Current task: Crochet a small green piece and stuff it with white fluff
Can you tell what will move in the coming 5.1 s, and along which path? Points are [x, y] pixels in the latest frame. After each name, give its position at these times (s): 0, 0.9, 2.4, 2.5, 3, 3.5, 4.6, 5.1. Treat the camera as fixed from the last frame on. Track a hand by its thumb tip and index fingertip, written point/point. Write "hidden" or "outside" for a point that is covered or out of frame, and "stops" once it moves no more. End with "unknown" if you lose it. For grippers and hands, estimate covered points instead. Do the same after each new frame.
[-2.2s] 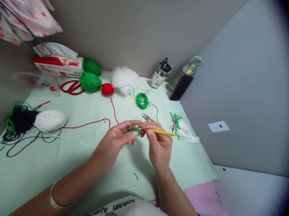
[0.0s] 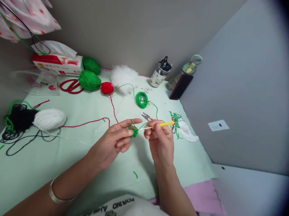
yellow-handled crochet hook: [164, 125] [168, 126] [169, 147] [160, 156] [166, 133] [163, 131] [165, 132] [170, 130]
left hand: [138, 130]/[141, 121] [142, 130]/[144, 122] [137, 130]/[137, 119] [139, 131]/[137, 117] [141, 129]/[140, 119] stops
right hand: [156, 122]/[150, 126] [158, 124]/[152, 127] [149, 137]/[142, 134] [143, 138]/[135, 134] [147, 129]/[141, 128] [149, 127]/[143, 127] [150, 128]/[144, 129] [154, 127]/[148, 128]

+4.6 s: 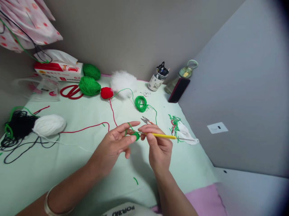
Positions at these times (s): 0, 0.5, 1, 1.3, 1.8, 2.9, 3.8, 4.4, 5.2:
yellow-handled crochet hook: [164, 136] [168, 134] [165, 128] [147, 159] [153, 156] [171, 143] [149, 161] [150, 159] [166, 129]
left hand: [139, 133]/[140, 122] [137, 132]/[139, 123] [138, 133]/[140, 126] [138, 134]/[138, 123] [139, 133]/[139, 123] [138, 131]/[134, 118] [140, 138]/[133, 118] [140, 134]/[139, 122] [137, 134]/[140, 126]
right hand: [149, 133]/[143, 134] [153, 131]/[147, 132] [155, 128]/[147, 132] [139, 141]/[132, 136] [140, 138]/[134, 134] [154, 135]/[147, 134] [141, 143]/[133, 137] [140, 140]/[134, 135] [157, 128]/[149, 131]

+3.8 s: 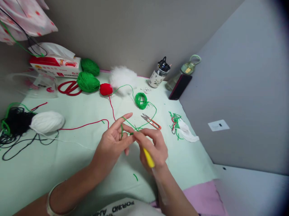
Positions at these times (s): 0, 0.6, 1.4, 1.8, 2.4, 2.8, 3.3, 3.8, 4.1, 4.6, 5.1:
yellow-handled crochet hook: [149, 158] [150, 156] [167, 126] [157, 160] [170, 134] [157, 146] [164, 126] [143, 159] [165, 131] [164, 133] [164, 129]
left hand: [139, 135]/[132, 115] [139, 131]/[138, 119] [137, 131]/[140, 123] [133, 129]/[133, 117] [136, 128]/[137, 118] [137, 128]/[139, 122] [137, 129]/[139, 122] [137, 131]/[135, 119] [137, 129]/[137, 119] [141, 133]/[142, 123] [137, 129]/[138, 120]
right hand: [140, 141]/[132, 134] [139, 137]/[133, 132] [157, 125]/[149, 128] [141, 143]/[134, 137] [153, 130]/[146, 130] [143, 134]/[138, 129] [154, 125]/[146, 127] [136, 140]/[129, 134] [151, 129]/[144, 129] [149, 129]/[143, 130] [150, 127]/[145, 127]

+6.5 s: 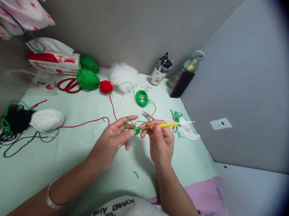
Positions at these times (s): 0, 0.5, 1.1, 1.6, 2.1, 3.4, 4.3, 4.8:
yellow-handled crochet hook: [166, 125] [157, 145] [167, 129] [170, 129] [170, 128] [167, 140] [173, 134] [167, 125]
right hand: [156, 125]/[147, 126] [143, 134]/[136, 126] [153, 127]/[145, 125] [153, 129]/[147, 129] [153, 127]/[147, 127] [146, 135]/[138, 132] [153, 129]/[148, 127] [154, 123]/[147, 125]

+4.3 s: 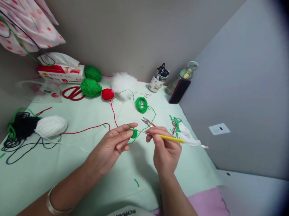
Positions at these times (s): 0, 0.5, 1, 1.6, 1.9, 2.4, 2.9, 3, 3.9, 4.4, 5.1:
yellow-handled crochet hook: [171, 139] [165, 130] [161, 127] [164, 128] [164, 140] [170, 168] [166, 106] [163, 109] [210, 151] [190, 154] [183, 130]
small green crochet piece: [134, 133] [137, 136] [137, 140] [137, 138] [135, 136] [146, 146] [150, 113] [145, 112] [159, 149] [154, 139] [148, 139]
left hand: [137, 131]/[139, 126] [139, 133]/[140, 125] [139, 137]/[143, 127] [139, 135]/[140, 126] [138, 134]/[137, 125] [154, 145]/[150, 132] [152, 114]/[149, 106] [148, 112]/[145, 105] [163, 147]/[158, 127] [157, 134]/[154, 123] [150, 136]/[150, 126]
right hand: [152, 134]/[147, 132] [153, 129]/[147, 130] [156, 126]/[150, 131] [155, 127]/[149, 131] [148, 137]/[141, 136] [158, 153]/[149, 150] [156, 110]/[153, 115] [153, 112]/[150, 114] [193, 145]/[183, 150] [166, 140]/[160, 138] [170, 128]/[158, 134]

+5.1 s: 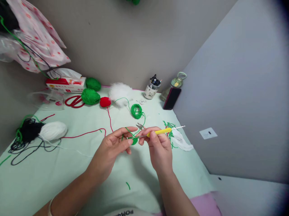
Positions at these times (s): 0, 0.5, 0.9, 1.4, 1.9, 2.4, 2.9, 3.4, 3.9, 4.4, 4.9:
yellow-handled crochet hook: [161, 132] [161, 151] [161, 133] [156, 156] [156, 151] [157, 137] [154, 134] [157, 134] [155, 150] [141, 157] [152, 131]
small green crochet piece: [134, 140] [131, 138] [131, 139] [129, 138] [127, 137] [131, 139] [130, 139] [128, 139] [128, 138] [125, 135] [130, 139]
left hand: [135, 138]/[137, 129] [133, 138]/[135, 130] [131, 137]/[131, 125] [129, 139]/[128, 126] [127, 138]/[128, 128] [133, 137]/[134, 128] [130, 136]/[130, 123] [129, 137]/[128, 125] [129, 135]/[131, 126] [129, 134]/[131, 127] [131, 138]/[133, 130]
right hand: [151, 130]/[142, 135] [143, 145]/[135, 142] [150, 132]/[143, 135] [140, 146]/[132, 143] [140, 144]/[132, 143] [143, 134]/[135, 134] [140, 133]/[135, 134] [144, 134]/[137, 137] [138, 143]/[131, 138] [133, 142]/[125, 138] [142, 130]/[136, 133]

